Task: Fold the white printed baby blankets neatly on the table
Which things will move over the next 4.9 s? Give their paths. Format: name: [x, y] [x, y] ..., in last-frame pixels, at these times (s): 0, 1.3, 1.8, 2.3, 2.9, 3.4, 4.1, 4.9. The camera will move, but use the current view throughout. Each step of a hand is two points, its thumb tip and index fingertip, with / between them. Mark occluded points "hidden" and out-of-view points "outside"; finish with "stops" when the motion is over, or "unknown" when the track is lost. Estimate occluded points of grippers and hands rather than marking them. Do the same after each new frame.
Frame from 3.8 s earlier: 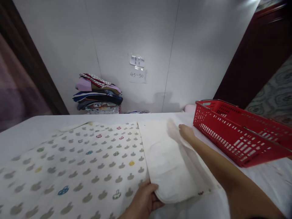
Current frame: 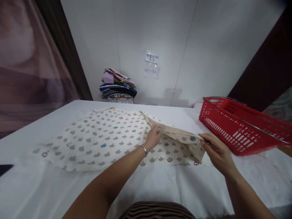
white printed baby blanket: [125, 137] [135, 143] [152, 134] [147, 141] [118, 137] [118, 153] [127, 149] [131, 147]
left hand: [160, 134]/[162, 128] [149, 126]/[149, 127] [151, 97]/[152, 97] [156, 115]/[154, 117] [162, 131]/[162, 133] [136, 143]/[140, 141] [124, 145]/[123, 147] [125, 141]/[127, 142]
right hand: [202, 142]/[198, 136] [229, 135]/[227, 132] [251, 90]/[247, 90] [224, 107]/[223, 108] [164, 134]/[160, 133] [176, 149]/[176, 153] [177, 157]/[175, 157] [176, 158]/[175, 159]

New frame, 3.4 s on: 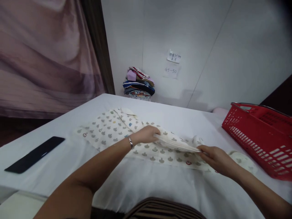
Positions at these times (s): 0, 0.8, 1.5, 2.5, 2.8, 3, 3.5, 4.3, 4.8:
white printed baby blanket: [141, 145] [148, 143] [151, 141] [163, 139] [169, 129] [158, 133] [167, 87] [167, 124] [172, 131]
left hand: [158, 139]/[161, 137] [145, 138]/[144, 140] [146, 135]/[147, 136] [136, 103]/[134, 104] [129, 83]/[126, 84] unknown
right hand: [199, 152]/[198, 156] [199, 160]/[196, 160] [198, 161]/[195, 162] [250, 122]/[244, 123] outside [278, 123]/[276, 124] outside/[291, 52] [245, 152]/[243, 152] [250, 166]/[247, 167]

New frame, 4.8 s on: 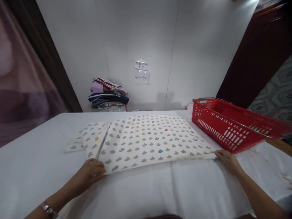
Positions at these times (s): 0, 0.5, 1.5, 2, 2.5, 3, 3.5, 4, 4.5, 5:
white printed baby blanket: [146, 140] [150, 143] [143, 145] [129, 147] [129, 147] [127, 143] [115, 142] [112, 142] [116, 142] [118, 137]
left hand: [106, 174]/[104, 176] [108, 178]/[107, 182] [91, 158]/[92, 158] [37, 178]/[48, 177] [20, 182]/[17, 181] [27, 180]/[26, 178] [18, 180]/[1, 172] [11, 181]/outside [13, 178]/[5, 172] outside
right hand: [215, 153]/[214, 154] [196, 155]/[195, 156] [114, 176]/[115, 180] [113, 179]/[116, 182] unknown

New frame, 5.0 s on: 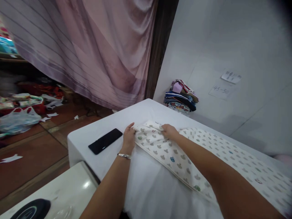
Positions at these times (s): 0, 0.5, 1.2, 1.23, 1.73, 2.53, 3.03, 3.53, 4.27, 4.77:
white printed baby blanket: [210, 148] [210, 140] [208, 151] [209, 152] [212, 142] [183, 150] [201, 154] [211, 163] [215, 163] [215, 163]
left hand: [136, 130]/[134, 124] [146, 140]/[147, 136] [136, 132]/[135, 129] [136, 132]/[135, 129] [136, 132]/[135, 129] [128, 131]/[126, 125] [128, 131]/[127, 124] [129, 132]/[129, 125] [151, 149]/[151, 150] [146, 155]/[149, 156]
right hand: [163, 135]/[161, 133] [164, 131]/[161, 128] [167, 147]/[165, 150] [168, 146]/[166, 148] [158, 134]/[154, 131] [160, 108]/[162, 103] [187, 183]/[182, 174] [205, 197]/[198, 192] [192, 182]/[189, 187] [191, 189]/[185, 186]

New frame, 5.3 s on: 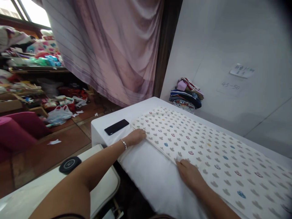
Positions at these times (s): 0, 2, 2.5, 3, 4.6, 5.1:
white printed baby blanket: [204, 148] [195, 144] [196, 146] hidden [206, 149] [201, 146]
left hand: [143, 137]/[145, 139] [152, 107]/[150, 109] [143, 115]/[142, 114] unknown

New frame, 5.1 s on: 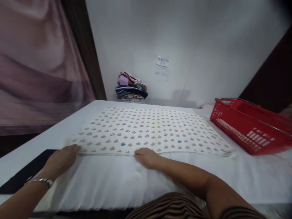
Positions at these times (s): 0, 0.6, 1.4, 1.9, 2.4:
left hand: [74, 152]/[82, 149] [169, 149]/[171, 148] [180, 146]/[182, 149] [183, 148]/[186, 146] [187, 151]/[191, 153]
right hand: [138, 158]/[135, 158] [216, 152]/[211, 152] [214, 155]/[208, 151] [202, 149]/[201, 151] [208, 154]/[204, 155]

